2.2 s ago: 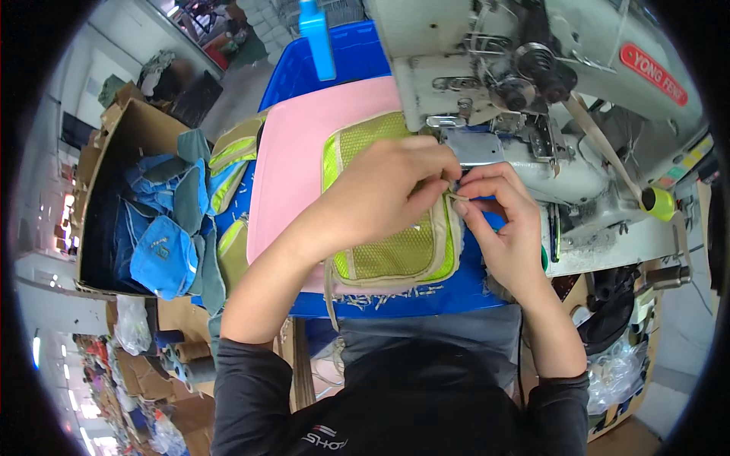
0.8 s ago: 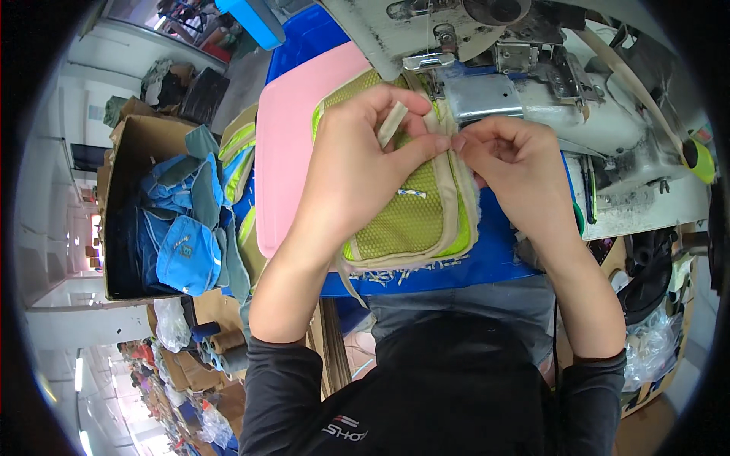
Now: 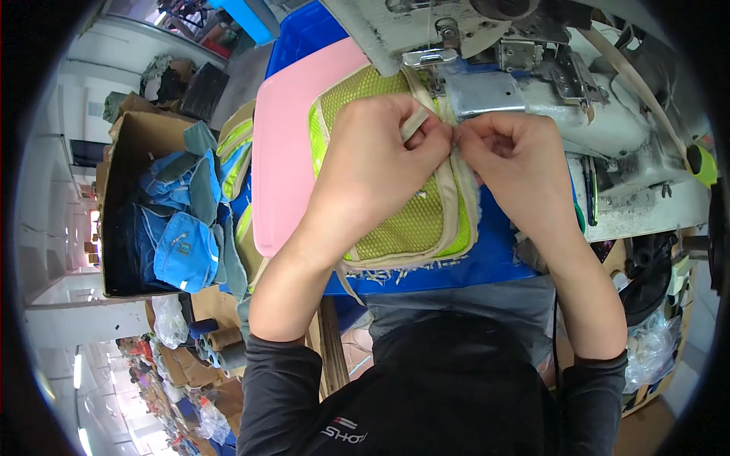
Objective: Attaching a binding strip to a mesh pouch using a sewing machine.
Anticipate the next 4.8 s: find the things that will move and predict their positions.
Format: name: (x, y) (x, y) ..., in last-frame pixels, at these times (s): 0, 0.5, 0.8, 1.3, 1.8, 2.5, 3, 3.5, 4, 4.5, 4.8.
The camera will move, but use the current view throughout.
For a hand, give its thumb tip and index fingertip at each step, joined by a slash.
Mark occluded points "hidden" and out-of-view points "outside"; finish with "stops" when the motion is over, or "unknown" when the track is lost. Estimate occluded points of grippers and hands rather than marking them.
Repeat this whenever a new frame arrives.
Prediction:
green mesh pouch: (397, 173) (397, 168) (391, 163) (397, 164) (386, 143) (378, 127) (372, 94) (377, 99) (335, 136) (321, 174) (306, 199)
scissors with green and yellow handles: (579, 217) (579, 217) (579, 217) (579, 217) (579, 217) (579, 217) (512, 195) (531, 207) (485, 206) (499, 209) (504, 209)
left hand: (439, 133)/(430, 137) (427, 145)/(439, 127) (427, 164)/(453, 138) (433, 168)/(459, 140) (439, 154)/(456, 122) (438, 170)/(457, 135) (431, 157)/(424, 109) (433, 171)/(420, 112) (366, 201)/(368, 154) (344, 255)/(343, 234) (340, 281)/(341, 264)
right hand: (460, 138)/(457, 141) (464, 144)/(469, 146) (469, 145)/(465, 146) (454, 169)/(456, 141) (462, 148)/(457, 133) (461, 156)/(460, 188) (504, 193)/(511, 183) (550, 246)/(552, 215) (475, 248)/(499, 206) (512, 230)/(518, 200) (354, 178)/(378, 200)

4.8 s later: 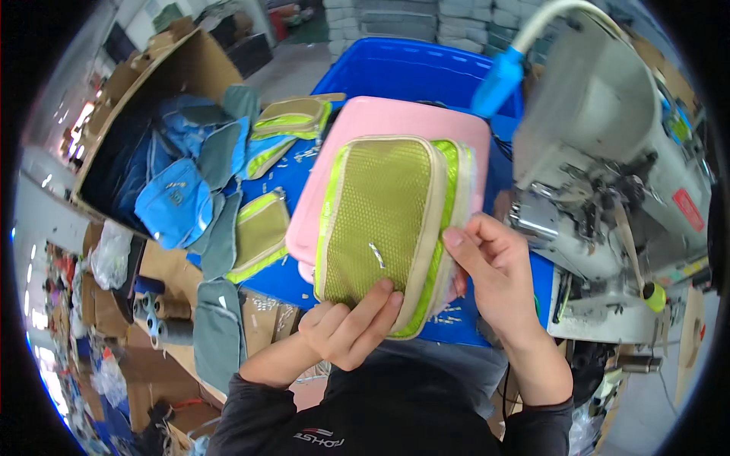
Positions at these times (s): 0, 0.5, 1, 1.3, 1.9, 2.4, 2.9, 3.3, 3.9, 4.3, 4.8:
green mesh pouch: (388, 228) (386, 126) hidden hidden hidden hidden hidden hidden hidden hidden hidden
green mesh pouch: (260, 234) (260, 234) (260, 234) (260, 234) (275, 206) (392, 305) (401, 302) (409, 288) (375, 317) (431, 292) (442, 300)
long beige binding strip: hidden hidden (372, 346) (396, 357) (382, 342) hidden hidden hidden (381, 310) (477, 348) (448, 349)
left hand: (374, 307)/(389, 294) (364, 387)/(331, 354) (344, 257)/(360, 259) (299, 249)/(292, 234) (297, 247)/(273, 259) (377, 272)/(350, 252) (396, 253)/(387, 226) (403, 226)/(409, 172) (383, 285)/(376, 263) (446, 248)/(440, 240) (464, 254)/(459, 247)
right hand: (447, 234)/(454, 257) (442, 101)/(425, 108) (397, 321)/(397, 307) (427, 321)/(425, 314) (386, 328)/(400, 276) (440, 319)/(444, 309) (447, 317)/(443, 291) (461, 306)/(453, 293) (420, 337)/(417, 322) (559, 326)/(522, 317) (496, 295)/(507, 300)

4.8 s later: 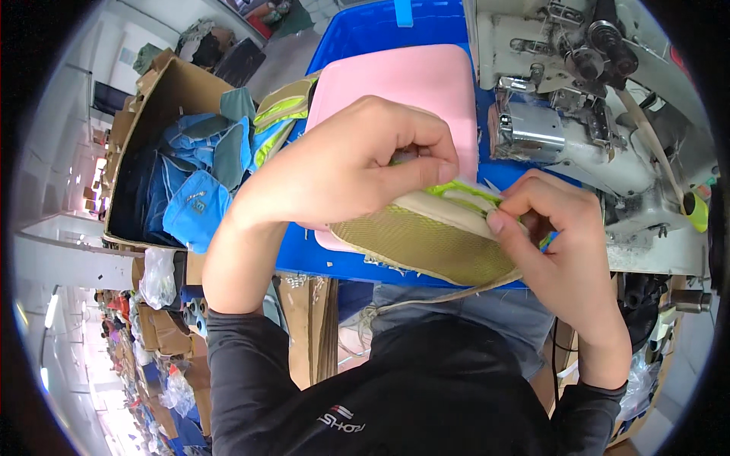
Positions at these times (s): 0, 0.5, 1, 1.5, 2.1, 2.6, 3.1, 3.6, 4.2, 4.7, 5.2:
green mesh pouch: (433, 234) (433, 229) (417, 214) (434, 197) (433, 167) (438, 160) (431, 124) (432, 129) (434, 127) (450, 129) (459, 127)
long beige binding strip: (468, 292) (475, 290) (492, 286) (512, 248) (491, 232) (499, 213) (506, 209) (508, 212) (508, 222) (605, 261) (318, 311)
left hand: (442, 177)/(438, 172) (439, 187)/(435, 175) (444, 165)/(441, 158) (471, 121)/(462, 117) (487, 73)/(491, 57) (475, 67)/(480, 49) (480, 203)/(499, 135) (474, 203)/(498, 138) (478, 207)/(499, 148) (535, 227)/(534, 187) (149, 305)/(150, 299)
right hand: (500, 219)/(514, 223) (501, 218)/(514, 222) (485, 209)/(488, 214) (498, 174)/(495, 183) (506, 145)/(494, 149) (506, 135)/(494, 156) (497, 148)/(487, 164) (502, 144)/(493, 170) (507, 177)/(493, 183) (606, 305)/(589, 283) (680, 153)/(665, 134)

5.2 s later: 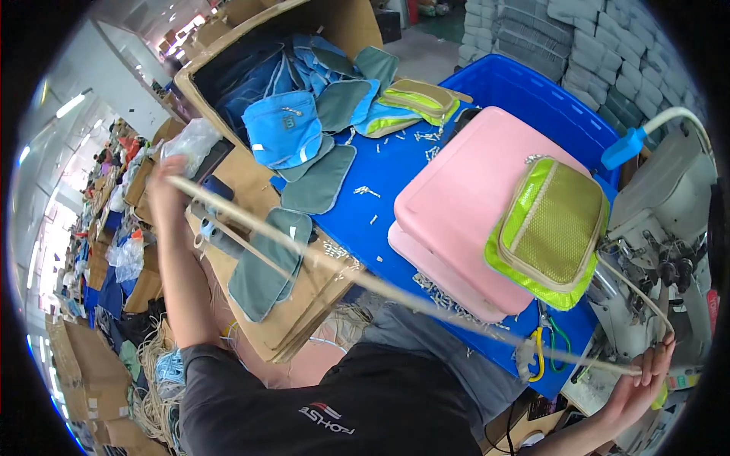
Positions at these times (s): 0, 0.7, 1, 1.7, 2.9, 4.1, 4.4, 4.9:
green mesh pouch: (550, 230) (556, 229) (533, 219) (518, 216) (519, 188) (494, 217) (498, 212) (507, 198)
long beige binding strip: (428, 308) (564, 358) (531, 340) (535, 323) (533, 284) (535, 317) (537, 314) (540, 304)
left hand: (184, 167)/(189, 163) (539, 317)/(569, 286) (564, 292)/(577, 284) (551, 300)/(572, 294) (560, 271)/(573, 263) (555, 303)/(576, 291) (558, 301)/(577, 290) (565, 287)/(581, 277)
right hand: (673, 351)/(673, 332) (533, 407)/(528, 381) (558, 351)/(554, 337) (560, 290)/(558, 290) (549, 262)/(542, 265) (561, 287)/(555, 292) (562, 283)/(555, 290) (564, 276)/(560, 278)

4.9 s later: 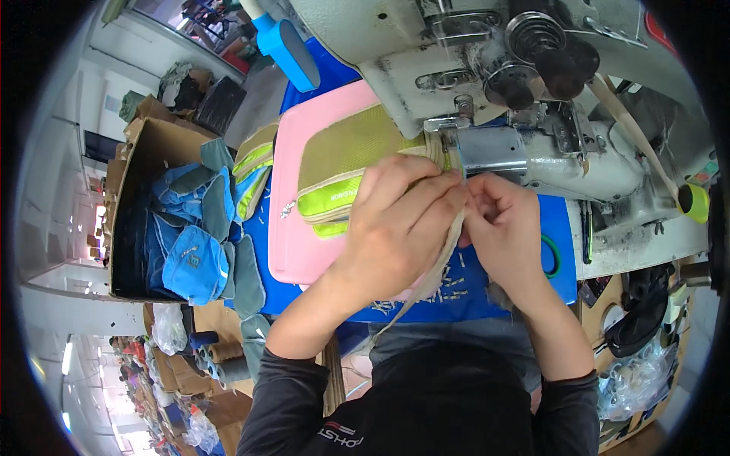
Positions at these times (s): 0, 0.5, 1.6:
green mesh pouch: (371, 165) (365, 159) (400, 222)
long beige binding strip: (446, 253) (422, 246) (459, 252)
left hand: (455, 214)/(459, 191) (438, 205)/(443, 186) (449, 240)/(461, 208)
right hand: (456, 196)/(455, 202) (427, 200)/(424, 207) (454, 189)/(450, 202)

